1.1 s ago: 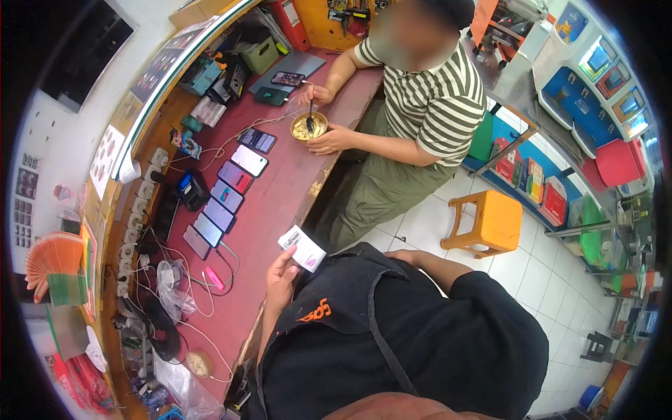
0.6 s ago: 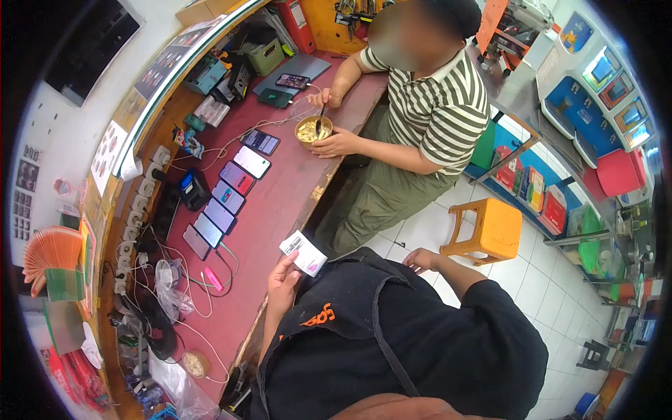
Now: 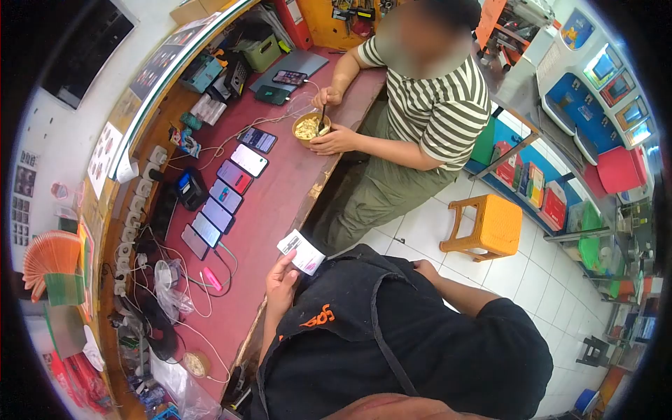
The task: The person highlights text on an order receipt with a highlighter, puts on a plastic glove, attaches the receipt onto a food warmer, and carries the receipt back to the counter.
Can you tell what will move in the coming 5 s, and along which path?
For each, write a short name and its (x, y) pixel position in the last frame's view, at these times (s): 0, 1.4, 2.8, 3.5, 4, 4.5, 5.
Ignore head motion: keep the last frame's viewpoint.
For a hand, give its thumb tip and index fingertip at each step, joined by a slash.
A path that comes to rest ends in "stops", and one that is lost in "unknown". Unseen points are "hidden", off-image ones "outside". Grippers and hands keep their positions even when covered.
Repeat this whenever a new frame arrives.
white paper order receipt: (301, 252) (288, 251) (293, 248) (294, 245) (290, 243) (286, 241) (281, 240)
left hand: (295, 269)/(296, 249) (281, 267)/(280, 248) (285, 263)/(286, 245) (286, 261)/(286, 242) (279, 258)/(280, 241) (277, 255)/(278, 239) unknown

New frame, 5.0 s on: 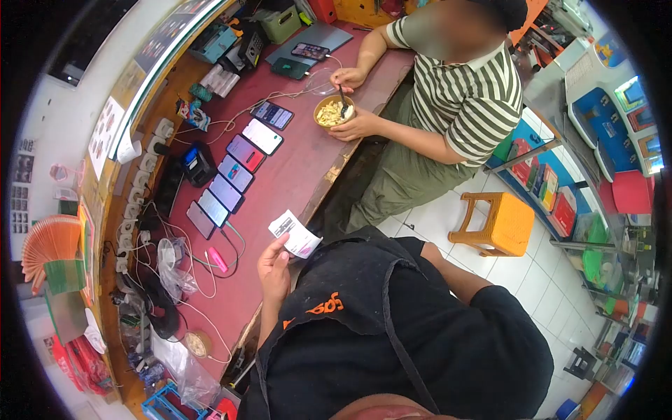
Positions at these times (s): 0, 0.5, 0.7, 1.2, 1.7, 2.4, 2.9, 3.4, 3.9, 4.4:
white paper order receipt: (298, 233) (293, 232) (294, 231) (296, 235) (298, 235) (305, 237) (310, 237) (312, 239) (311, 240) (320, 241)
right hand: (416, 250)/(418, 251) (412, 253)/(412, 252) (418, 252)/(418, 253) (422, 250)/(425, 252) (427, 267)/(431, 264) (424, 251)/(424, 252) (427, 251)/(428, 254) (426, 253)/(428, 254) (445, 272)/(438, 260) (432, 284)/(432, 269)

